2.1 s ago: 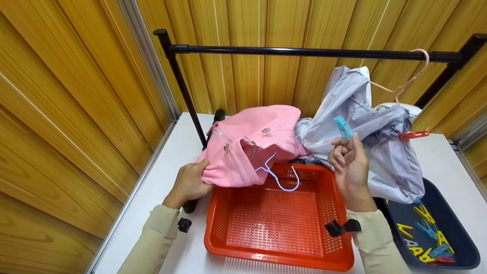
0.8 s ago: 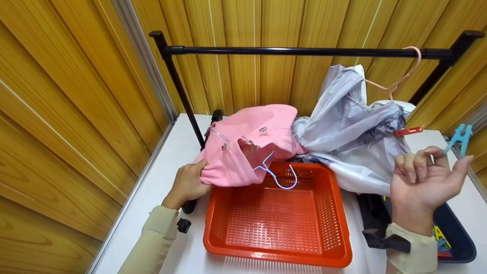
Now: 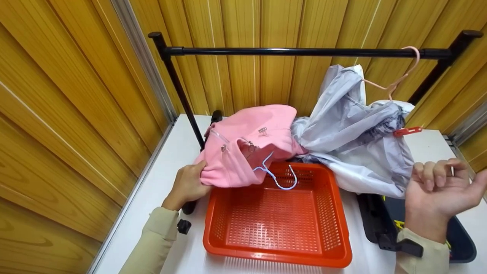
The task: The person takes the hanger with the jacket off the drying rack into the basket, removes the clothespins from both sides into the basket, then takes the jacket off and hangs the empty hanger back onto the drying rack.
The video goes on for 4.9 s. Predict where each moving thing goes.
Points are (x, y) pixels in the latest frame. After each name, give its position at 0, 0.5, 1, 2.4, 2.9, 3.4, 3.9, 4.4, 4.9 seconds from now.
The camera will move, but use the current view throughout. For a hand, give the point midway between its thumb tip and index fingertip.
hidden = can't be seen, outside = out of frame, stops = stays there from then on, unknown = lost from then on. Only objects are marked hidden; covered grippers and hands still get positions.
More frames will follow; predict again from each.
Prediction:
left hand: (212, 179) (212, 179) (213, 177) (216, 174) (218, 175) (233, 176) (251, 172) (273, 191) (277, 191)
right hand: (469, 170) (452, 162) (398, 155) (279, 167) (283, 169) (285, 166) (285, 164) stops

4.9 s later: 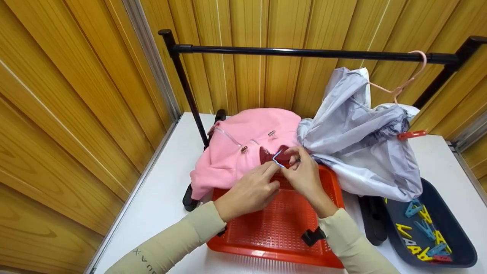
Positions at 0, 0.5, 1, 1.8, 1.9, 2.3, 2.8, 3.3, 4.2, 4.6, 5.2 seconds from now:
blue wire hanger: (275, 161) (276, 160) (278, 161) (283, 157) (283, 158) (286, 155) (288, 156) (289, 156) (289, 157) (286, 157) (283, 159)
left hand: (280, 190) (275, 184) (270, 180) (261, 183) (260, 183) (257, 186) (257, 191) (256, 195) (258, 183) (263, 173) (259, 174)
right hand: (285, 163) (288, 165) (289, 167) (296, 162) (298, 162) (303, 158) (308, 153) (315, 150) (317, 150) (314, 151) (309, 152)

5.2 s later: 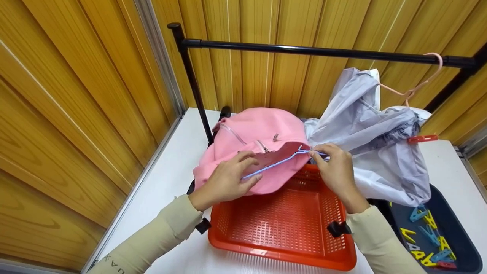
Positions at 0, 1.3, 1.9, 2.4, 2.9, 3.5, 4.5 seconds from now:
blue wire hanger: (288, 158) (275, 145) (254, 150) (246, 142) (240, 109) (233, 89) (226, 95)
left hand: (265, 173) (240, 180) (216, 178) (202, 172) (201, 151) (205, 132) (207, 134)
right hand: (315, 153) (318, 141) (309, 153) (313, 150) (313, 153) (314, 162) (338, 183)

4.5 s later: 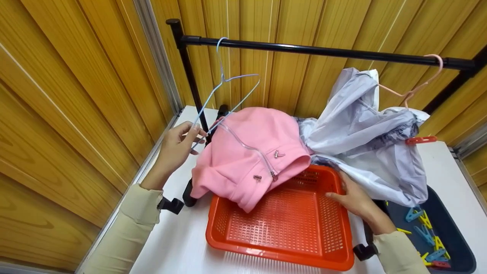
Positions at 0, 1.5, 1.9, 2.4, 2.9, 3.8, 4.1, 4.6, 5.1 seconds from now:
pink jacket: (253, 155) (253, 155) (253, 155) (254, 154) (254, 154) (255, 155) (257, 159) (267, 168) (272, 180)
left hand: (206, 132) (242, 141) (262, 157) (266, 166) (264, 164) (270, 167) (276, 179) (292, 203) (298, 229)

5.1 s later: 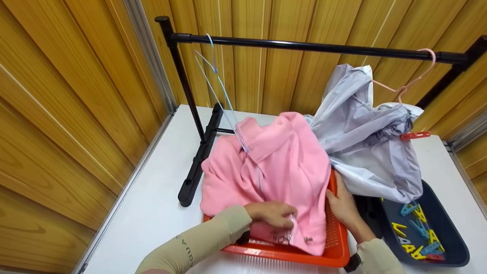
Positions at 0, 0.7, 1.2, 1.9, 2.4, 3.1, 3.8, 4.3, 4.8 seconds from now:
pink jacket: (268, 178) (270, 180) (270, 182) (271, 182) (270, 184) (264, 183) (261, 185) (263, 193) (262, 193)
left hand: (295, 227) (297, 233) (316, 162) (302, 142) (301, 151) (298, 162) (298, 201) (296, 226) (296, 226)

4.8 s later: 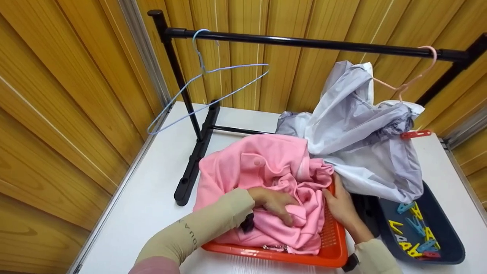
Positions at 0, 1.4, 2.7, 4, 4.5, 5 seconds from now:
left hand: (298, 225) (277, 155) (294, 170) (265, 144) (267, 148) (257, 128)

